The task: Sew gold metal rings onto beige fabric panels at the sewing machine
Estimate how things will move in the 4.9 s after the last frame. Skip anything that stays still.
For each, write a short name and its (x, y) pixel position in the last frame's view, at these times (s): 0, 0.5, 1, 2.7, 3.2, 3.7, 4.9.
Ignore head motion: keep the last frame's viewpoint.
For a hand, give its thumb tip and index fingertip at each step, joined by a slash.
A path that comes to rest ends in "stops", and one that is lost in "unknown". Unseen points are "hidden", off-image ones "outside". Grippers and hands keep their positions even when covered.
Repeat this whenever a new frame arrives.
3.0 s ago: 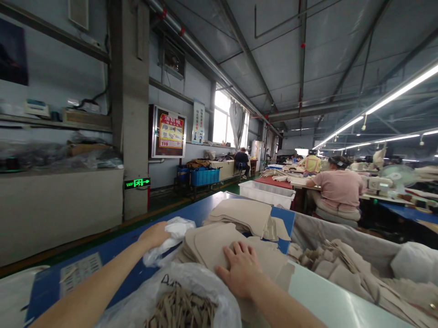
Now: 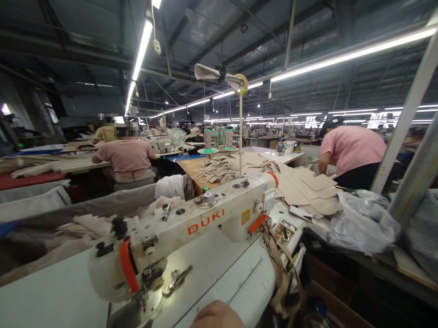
white tissue packet of gold rings: hidden (210, 309) (210, 296) (204, 297) (204, 305) (200, 293) (217, 276)

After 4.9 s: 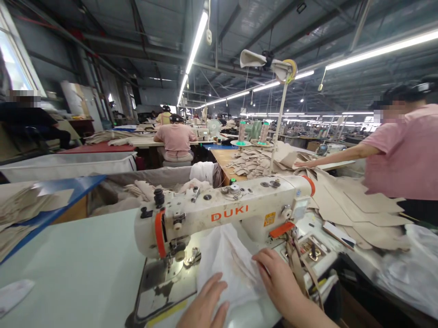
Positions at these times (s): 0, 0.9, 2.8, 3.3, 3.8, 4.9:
white tissue packet of gold rings: (231, 267) (236, 269) (235, 270) (228, 266) (224, 266) (219, 258)
thin white tissue sheet: hidden hidden (252, 256) (251, 252) (254, 253) (243, 262)
left hand: (220, 302)/(226, 287) (195, 287)/(202, 259) unknown
right hand: (261, 265)/(250, 265) (279, 257)/(264, 244) (256, 230)/(259, 237) (259, 223)/(261, 230) (263, 218)/(263, 221) (257, 237)/(257, 246)

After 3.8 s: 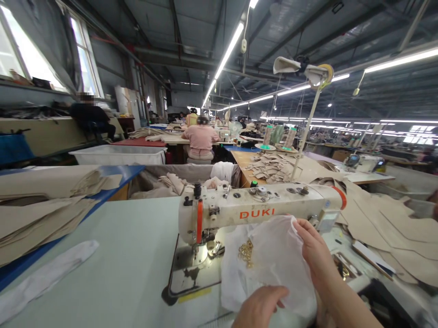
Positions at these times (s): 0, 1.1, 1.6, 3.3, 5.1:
white tissue packet of gold rings: (250, 260) (248, 250) (248, 250) (256, 264) (258, 248)
thin white tissue sheet: (282, 253) (271, 260) (263, 268) hidden hidden
left hand: outside/(288, 294) (278, 267)/(269, 241) (264, 278)/(269, 260) (231, 311)/(239, 298) unknown
right hand: (293, 221)/(291, 224) (289, 238)/(287, 247) (267, 273)/(257, 258) (297, 279)/(284, 266) unknown

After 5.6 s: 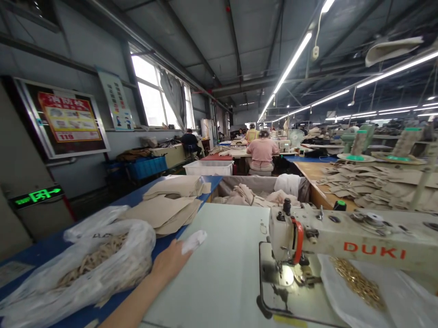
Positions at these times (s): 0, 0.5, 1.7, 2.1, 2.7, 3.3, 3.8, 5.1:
white tissue packet of gold rings: (186, 247) (235, 286) (271, 299) (265, 297) (267, 300) (264, 308) (267, 298) (268, 307)
left hand: (190, 250)/(186, 252) (235, 277)/(239, 288) unknown

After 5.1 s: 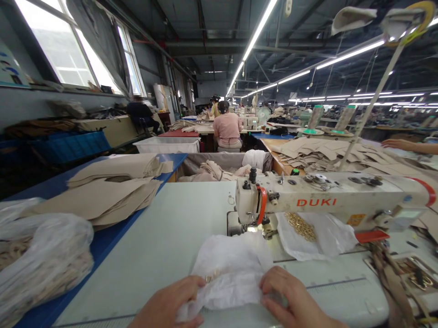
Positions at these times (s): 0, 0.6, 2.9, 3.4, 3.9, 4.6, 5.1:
white tissue packet of gold rings: (231, 272) (229, 273) (234, 284) (234, 286) (232, 283) (197, 275) (195, 280)
thin white tissue sheet: hidden hidden hidden hidden hidden (217, 238) (206, 247)
left hand: (195, 315)/(198, 310) (193, 285)/(193, 297) unknown
right hand: (266, 298)/(266, 303) (268, 280)/(264, 281) (256, 282)/(259, 283) (254, 260)/(257, 277) (258, 269)/(254, 270) (223, 244)/(224, 247) (213, 228)/(221, 234)

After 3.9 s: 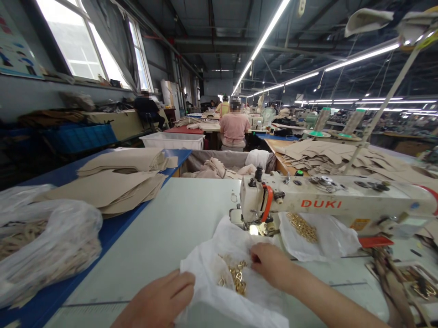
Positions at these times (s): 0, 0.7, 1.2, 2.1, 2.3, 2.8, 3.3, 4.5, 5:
white tissue packet of gold rings: (233, 278) (199, 267) (198, 271) (192, 273) (190, 269) (188, 279) (188, 279) (188, 279) (200, 260)
thin white tissue sheet: hidden (221, 233) (211, 240) (200, 238) (206, 228) (186, 236) (172, 238) hidden hidden
right hand: (259, 266)/(254, 266) (227, 239)/(227, 242) (218, 222)/(225, 228) (210, 214)/(215, 220) (214, 211)/(216, 215) (187, 210)/(192, 215) (181, 250)/(178, 252) (227, 295)/(220, 290) (246, 265)/(247, 243)

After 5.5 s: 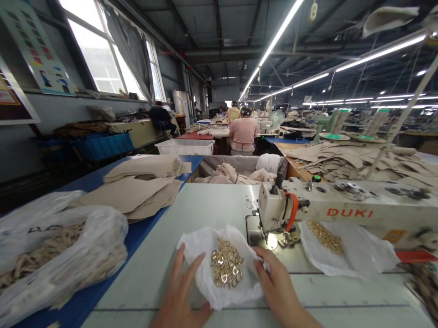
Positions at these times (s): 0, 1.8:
white tissue packet of gold rings: (223, 265) (328, 279)
left hand: (204, 289)/(205, 261) (289, 290)/(301, 269)
right hand: (257, 263)/(250, 252) (351, 283)/(338, 279)

